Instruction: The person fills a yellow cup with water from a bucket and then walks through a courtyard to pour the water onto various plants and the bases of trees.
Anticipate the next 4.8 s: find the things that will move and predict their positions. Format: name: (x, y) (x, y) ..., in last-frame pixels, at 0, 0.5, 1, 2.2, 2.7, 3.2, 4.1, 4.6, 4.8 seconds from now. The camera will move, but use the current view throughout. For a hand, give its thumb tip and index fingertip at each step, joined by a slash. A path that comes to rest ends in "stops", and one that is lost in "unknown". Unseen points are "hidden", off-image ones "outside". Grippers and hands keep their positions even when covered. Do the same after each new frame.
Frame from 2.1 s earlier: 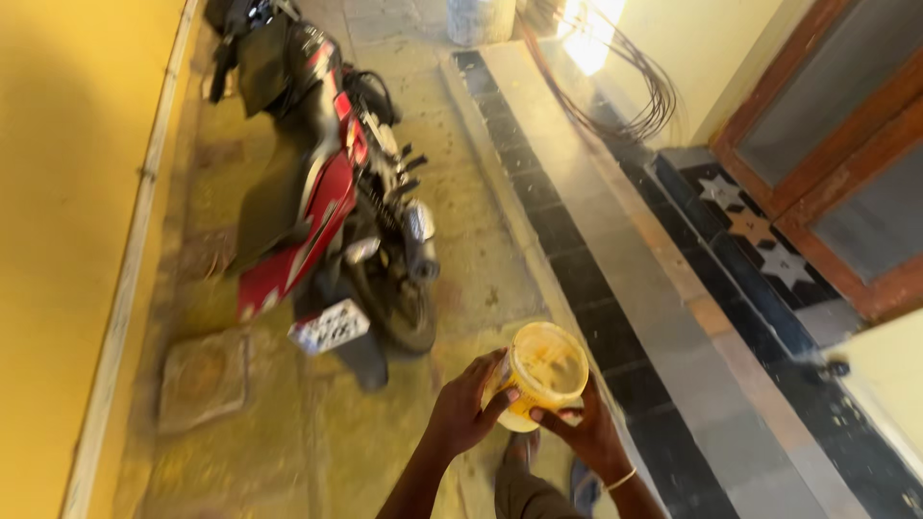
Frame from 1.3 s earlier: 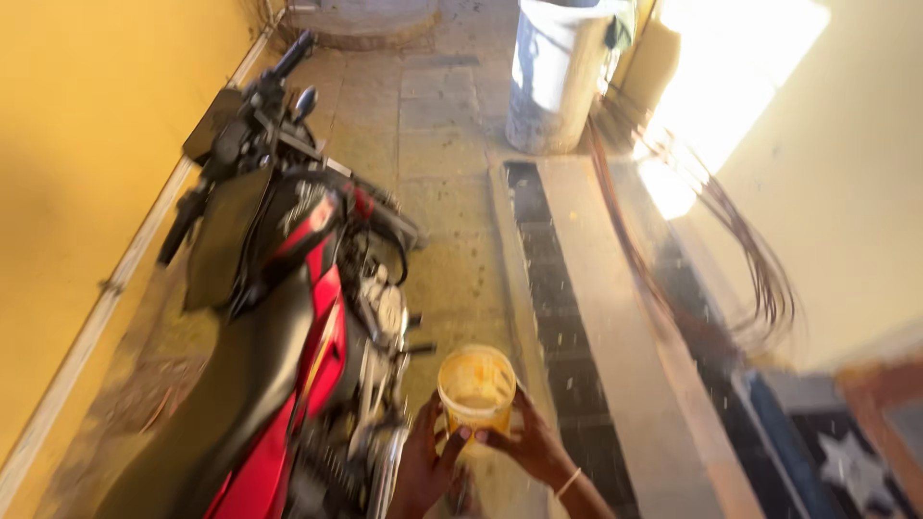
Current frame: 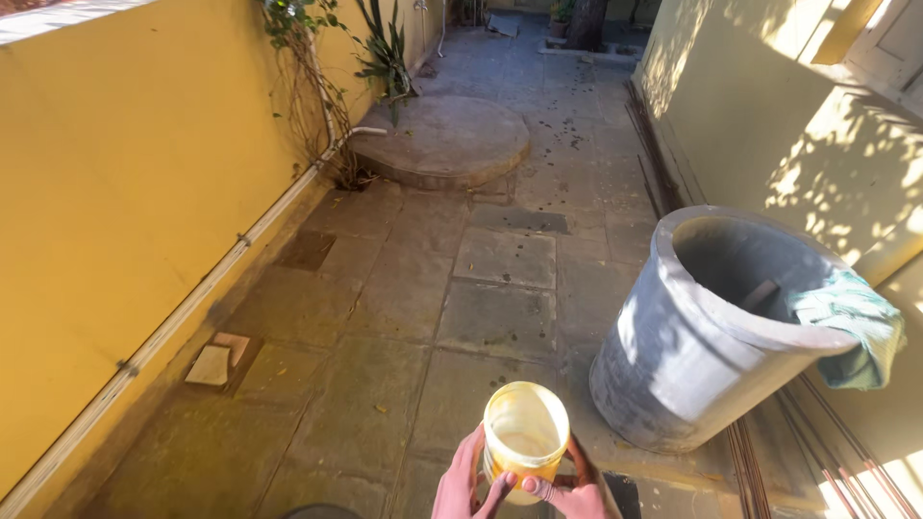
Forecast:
yellow plastic cup: (525, 440) (555, 235) (545, 142) (581, 40) (593, 23) (592, 5) outside outside outside
left hand: (511, 476)/(484, 422) (549, 236)/(532, 218) (539, 145)/(527, 135) (576, 40)/(569, 37) (588, 22)/(584, 20) (589, 6)/(582, 7) outside outside outside
right hand: (528, 480)/(551, 416) (556, 258)/(571, 243) (545, 154)/(555, 148) (580, 43)/(586, 45) (591, 27)/(598, 28) (593, 5)/(597, 6) outside outside outside

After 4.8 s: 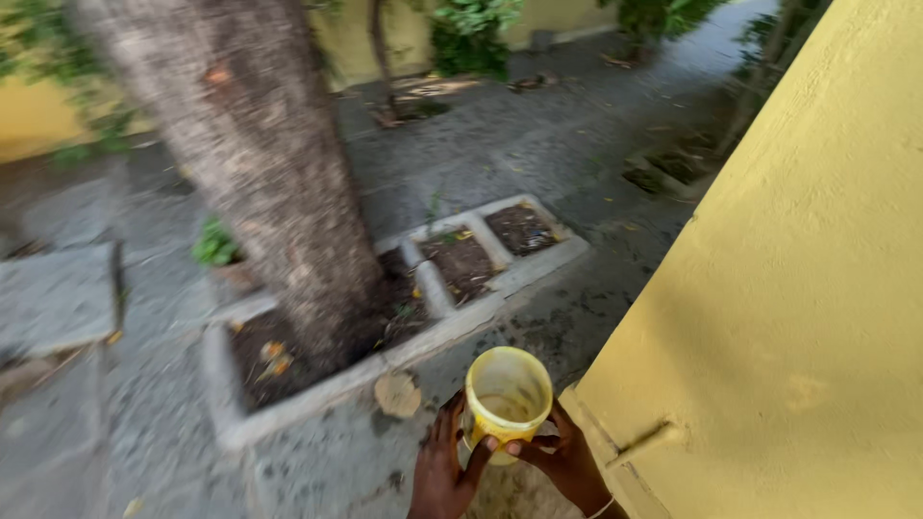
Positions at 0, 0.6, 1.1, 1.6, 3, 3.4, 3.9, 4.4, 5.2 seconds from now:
yellow plastic cup: (506, 401) (528, 206) (626, 146) (727, 107) outside outside outside outside outside
left hand: (493, 436)/(462, 389) (514, 221)/(501, 202) (607, 154)/(609, 142) (711, 108)/(714, 97) (920, 54)/outside outside outside outside outside
right hand: (512, 443)/(527, 392) (528, 226)/(549, 205) (615, 157)/(649, 151) (711, 117)/(742, 120) (920, 62)/outside outside outside outside outside

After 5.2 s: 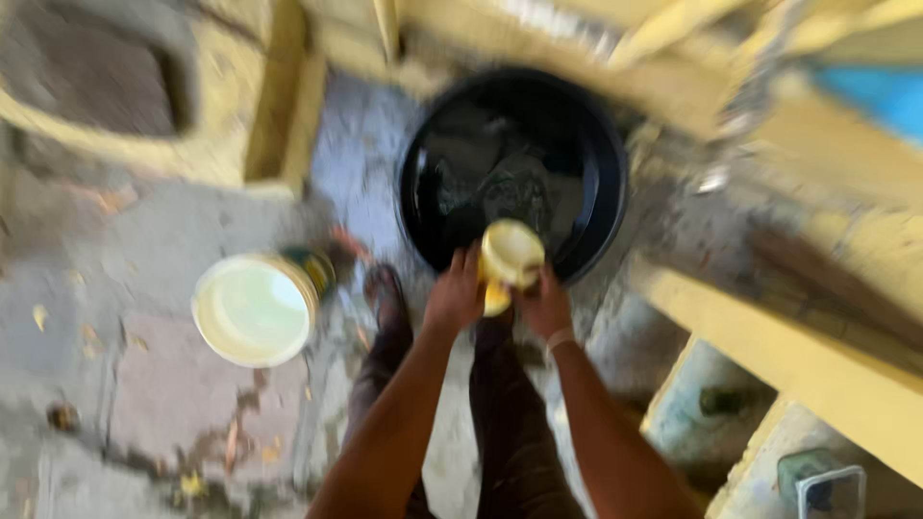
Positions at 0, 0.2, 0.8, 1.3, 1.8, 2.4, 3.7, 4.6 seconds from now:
yellow plastic cup: (508, 261) (505, 230) (496, 217) (498, 202) (515, 217) (599, 265) outside outside
left hand: (484, 285)/(472, 240) (496, 256)/(474, 223) (501, 249)/(488, 216) (496, 241)/(487, 210) (498, 254)/(477, 210) (573, 311)/(564, 206) outside outside
right hand: (504, 283)/(525, 265) (500, 244)/(524, 232) (497, 220)/(514, 206) (495, 213)/(507, 203) (511, 244)/(523, 241) (579, 322)/(611, 314) outside outside

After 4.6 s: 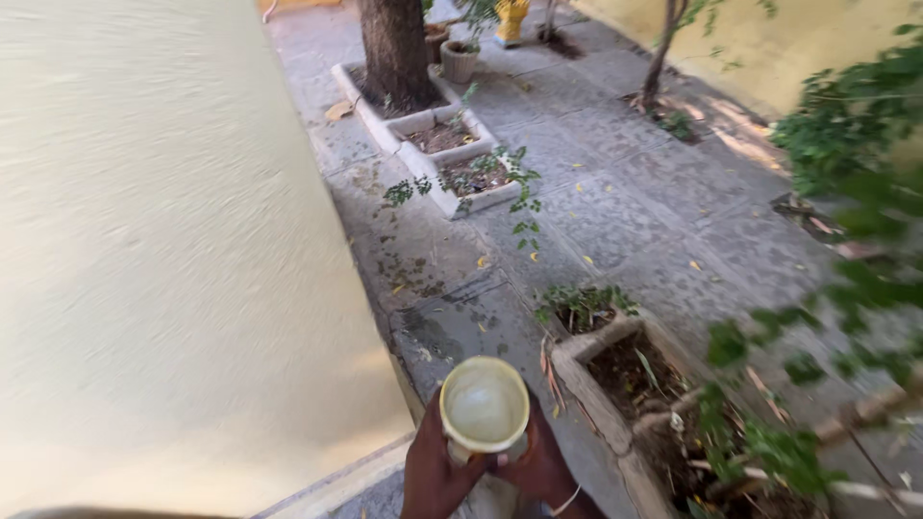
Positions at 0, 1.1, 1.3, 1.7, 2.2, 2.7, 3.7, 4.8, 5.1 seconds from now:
yellow plastic cup: (483, 408) (394, 97) (376, 66) (352, 19) outside outside outside outside outside
left hand: (501, 451)/(446, 379) (405, 97)/(358, 88) (384, 65)/(341, 57) (359, 15)/(326, 12) outside outside outside outside outside
right hand: (477, 460)/(512, 381) (403, 135)/(403, 102) (387, 101)/(386, 69) (360, 42)/(360, 19) (310, 4)/outside outside outside outside outside

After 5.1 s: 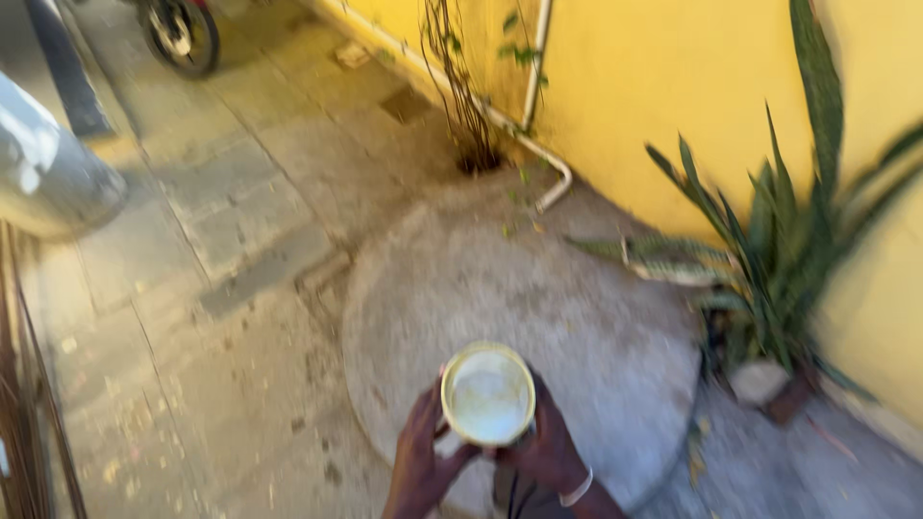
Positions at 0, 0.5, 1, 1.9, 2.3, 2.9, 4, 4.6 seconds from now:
yellow plastic cup: (487, 396) (474, 183) (466, 78) (493, 23) (495, 46) (496, 55) (491, 59) (491, 65)
left hand: (487, 443)/(446, 369) (483, 215)/(439, 174) (456, 99)/(440, 58) (484, 27)/(472, 17) (486, 51)/(478, 49) (486, 57)/(480, 59) (482, 57)/(475, 70) (479, 62)/(473, 71)
right hand: (482, 448)/(511, 365) (475, 224)/(491, 161) (460, 110)/(484, 71) (486, 41)/(505, 26) (487, 54)/(505, 45) (487, 57)/(508, 54) (483, 57)/(499, 57) (483, 59)/(501, 65)

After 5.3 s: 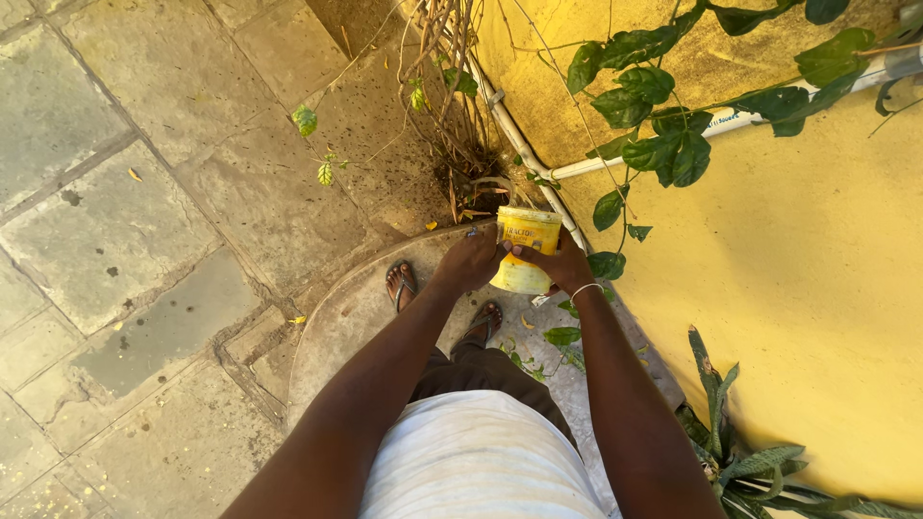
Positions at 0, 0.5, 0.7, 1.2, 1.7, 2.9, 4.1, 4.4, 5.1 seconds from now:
yellow plastic cup: (525, 248) (527, 243) (529, 241) (536, 237) (532, 331) outside outside outside outside
left hand: (508, 245)/(493, 227) (509, 244)/(493, 228) (512, 238)/(494, 239) (517, 214)/(503, 239) (499, 345)/(513, 289) outside outside outside outside
right hand: (516, 252)/(541, 232) (520, 240)/(541, 235) (525, 234)/(544, 242) (544, 204)/(552, 253) (517, 355)/(568, 319) outside outside outside outside

